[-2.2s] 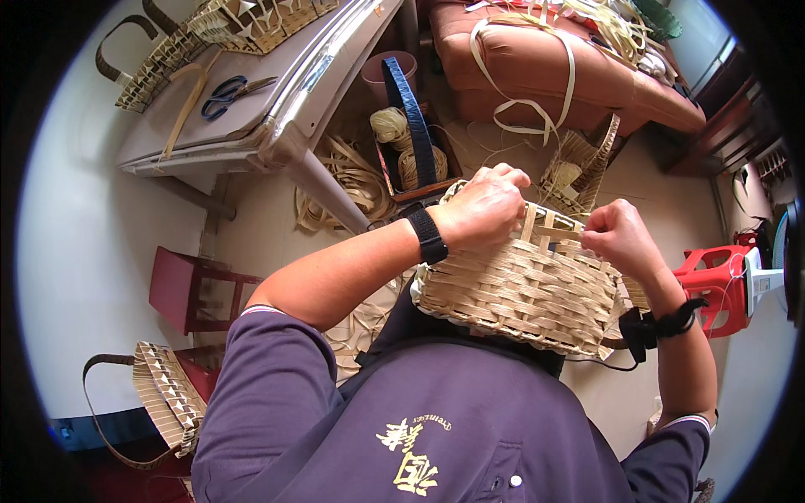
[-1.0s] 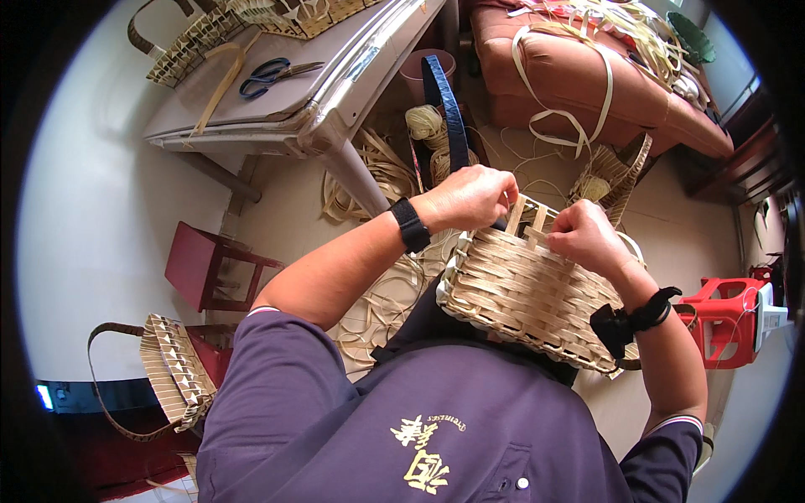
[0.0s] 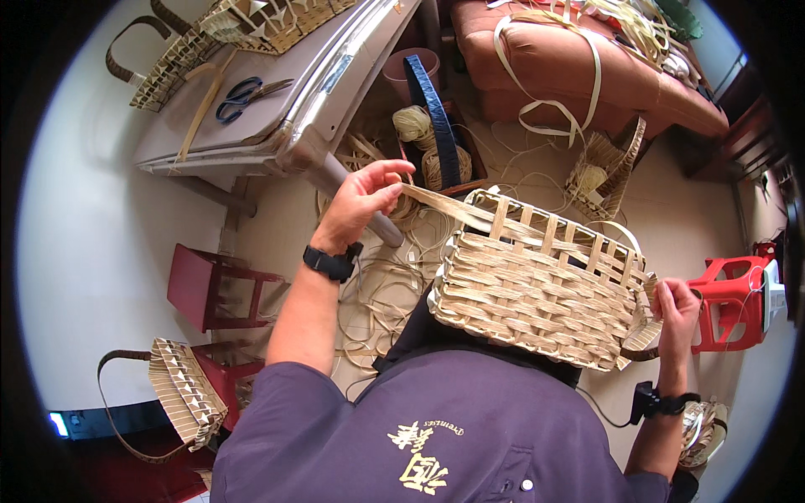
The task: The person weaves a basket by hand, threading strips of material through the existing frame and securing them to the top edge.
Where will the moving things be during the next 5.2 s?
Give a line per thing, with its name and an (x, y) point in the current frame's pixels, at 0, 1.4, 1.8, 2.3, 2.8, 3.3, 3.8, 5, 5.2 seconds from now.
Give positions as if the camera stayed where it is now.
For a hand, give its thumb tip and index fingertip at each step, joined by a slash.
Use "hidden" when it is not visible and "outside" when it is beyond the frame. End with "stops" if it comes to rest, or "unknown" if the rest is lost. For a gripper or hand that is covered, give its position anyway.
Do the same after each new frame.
long flat beige weaving strip: (450, 207) (469, 217) (409, 217) (438, 213) (428, 230) (435, 220) (442, 227) (464, 229) (465, 230)
left hand: (415, 211)/(424, 189) (440, 225)/(457, 214) (367, 213)/(363, 201) (399, 215)/(404, 204) (403, 247)/(378, 214) (414, 230)/(415, 218) (435, 241)/(435, 210) (455, 242)/(461, 227) (448, 252)/(458, 232)
right hand: (670, 289)/(665, 293) (644, 318)/(636, 315) (644, 316)/(636, 314) (644, 316)/(636, 315) (646, 316)/(637, 315) stops

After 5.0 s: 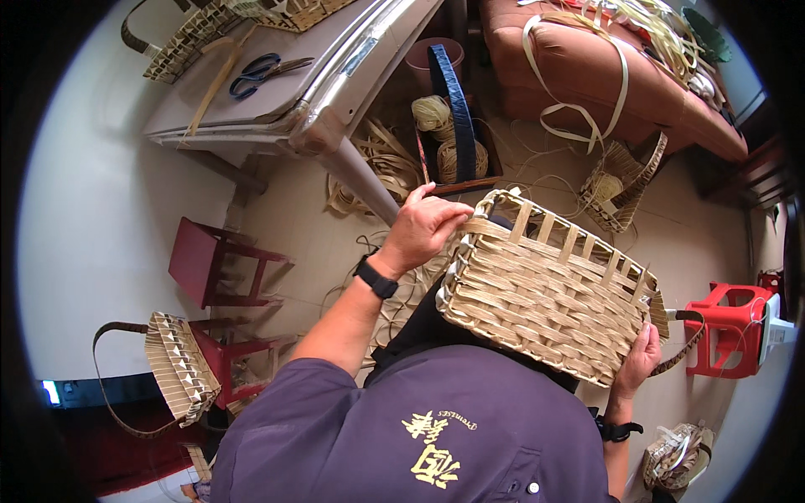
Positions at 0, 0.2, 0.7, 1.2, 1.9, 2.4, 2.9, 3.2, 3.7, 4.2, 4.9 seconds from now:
long flat beige weaving strip: (481, 224) (483, 225) (432, 219) (490, 227) (490, 227) (508, 226) (521, 215) (519, 212) (516, 220) stops
left hand: (470, 237)/(478, 222) (463, 246)/(474, 226) (341, 247)/(340, 241) (482, 251)/(485, 216) (453, 211)/(456, 203) (520, 229)/(516, 237) (528, 229)/(523, 232) (527, 225)/(517, 228) (526, 243)/(522, 234) (523, 235)/(507, 236) (522, 239)/(516, 240)
right hand: (655, 330)/(644, 330) (655, 335)/(646, 333) (654, 325)/(656, 311) (652, 332)/(649, 316) (662, 324)/(664, 305) (580, 240)/(564, 222) (543, 227)/(519, 215) (540, 224)/(520, 216) (538, 237)/(539, 250) (528, 240)/(532, 256) (532, 239)/(541, 240)

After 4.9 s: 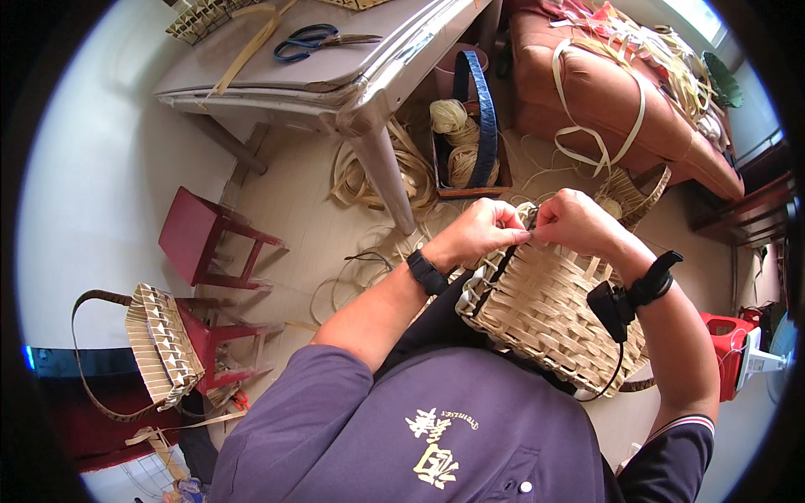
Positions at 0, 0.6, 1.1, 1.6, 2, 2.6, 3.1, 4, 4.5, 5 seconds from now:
long flat beige weaving strip: (530, 234) (563, 230) (620, 225) (598, 186) (523, 194) (609, 186) (501, 222) (574, 220) (530, 218) (522, 221)
left hand: (537, 249)/(530, 250) (549, 238)/(554, 221) (506, 203)/(509, 216) (490, 211)/(498, 221) (488, 219)/(494, 224) (492, 223)/(498, 231) (500, 217)/(507, 225) (537, 241)/(536, 251) (535, 239)/(542, 248) (525, 243)/(524, 242)
right hand: (548, 251)/(556, 253) (602, 228)/(615, 233) unknown

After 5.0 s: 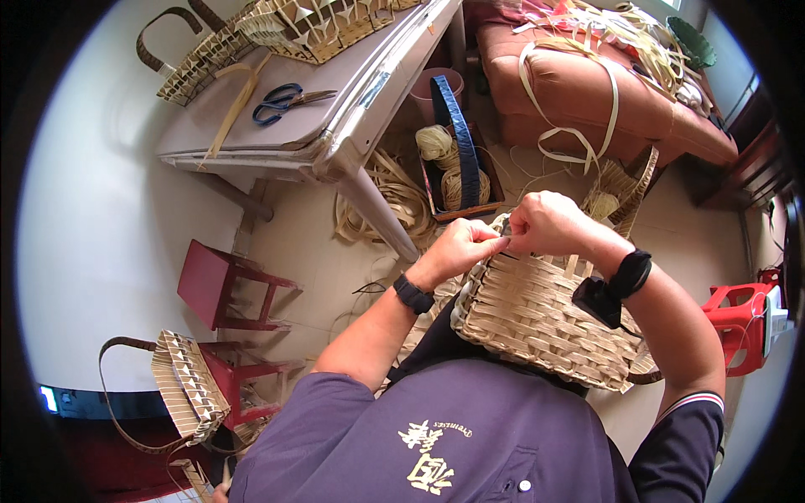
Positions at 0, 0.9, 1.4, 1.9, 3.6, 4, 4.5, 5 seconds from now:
partly woven rectangular basket: (548, 306) (560, 310) (560, 310) (560, 310) (564, 305) (567, 305) (558, 299) (571, 302)
long flat beige weaving strip: (507, 235) (680, 220) (698, 219) (696, 211) (592, 250) (595, 254) (578, 255) (624, 267)
left hand: (514, 256)/(514, 255) (671, 235)/(671, 226) (696, 223)/(695, 227) (696, 227)/(687, 231) (582, 247)/(591, 223) (598, 264)/(590, 255) (568, 263)/(566, 260) (616, 271)/(614, 263)
right hand: (526, 256)/(534, 250) (711, 223)/(714, 230) (716, 225)/(721, 229) (716, 221)/(717, 215) (620, 260)/(618, 270) (613, 259)/(607, 269) (596, 276)/(581, 269) (637, 279)/(631, 283)

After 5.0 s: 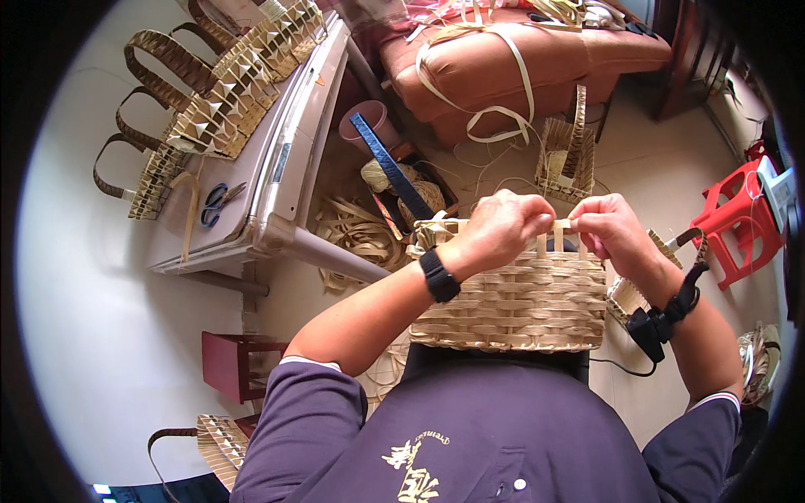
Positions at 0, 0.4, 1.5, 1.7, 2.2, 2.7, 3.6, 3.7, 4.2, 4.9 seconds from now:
partly woven rectangular basket: (508, 284) (513, 284) (527, 283) (522, 283) (519, 282) (506, 289) stops
long flat beige weaving strip: (562, 225) (558, 234) (606, 249) (584, 252) (600, 250) (583, 243) (606, 255) (608, 254) (629, 240) (603, 253)
left hand: (556, 233)/(553, 226) (546, 235)/(535, 237) (584, 244)/(571, 241) (573, 245)/(561, 242) (571, 217)/(567, 205) (416, 237)/(421, 228) (419, 262)/(424, 246) (425, 261)/(430, 241) (420, 279)/(423, 256) (418, 285)/(419, 276)
right hand: (580, 231)/(576, 237) (587, 246)/(576, 245) (620, 248)/(613, 249) (602, 256)/(595, 244) (619, 262)/(614, 264) (617, 249)/(613, 261) (633, 274)/(625, 261) (630, 270)/(624, 256) (661, 248)/(658, 247) (626, 255)/(627, 240)

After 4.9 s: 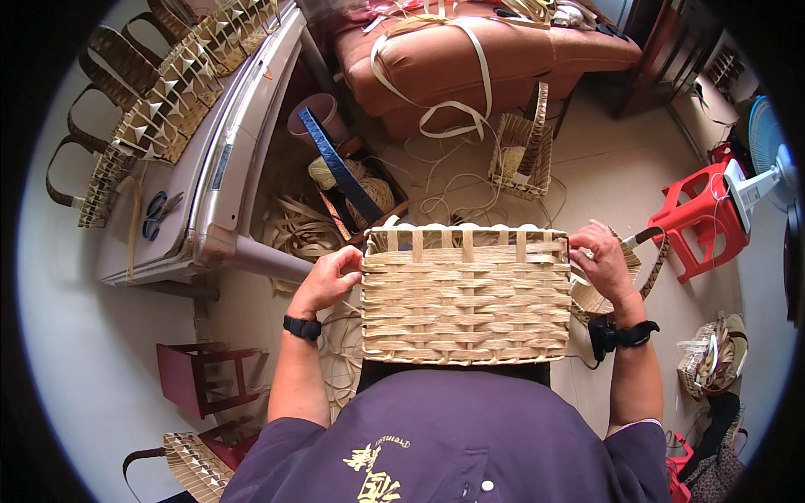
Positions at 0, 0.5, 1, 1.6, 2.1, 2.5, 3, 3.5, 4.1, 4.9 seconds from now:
long flat beige weaving strip: (563, 255) (595, 252) (615, 259) (646, 377) (563, 261) (589, 260) (574, 259) (551, 248) (550, 231) (585, 266)
left hand: (368, 289)/(369, 279) (351, 290)/(355, 291) (345, 294)/(351, 287) (354, 264)/(360, 237) (583, 254)/(585, 247) (578, 273)/(578, 266) (579, 273)/(574, 264) (553, 268)/(552, 259) (537, 251)/(536, 240) (572, 254)/(573, 242)
right hand: (587, 257)/(589, 243) (637, 258)/(640, 239) (669, 270)/(672, 268) (691, 343)/(695, 340) (572, 278)/(570, 265) (604, 267)/(604, 270) (572, 279)/(572, 274) (565, 257)/(562, 247) (563, 266)/(556, 262) (608, 293)/(616, 296)

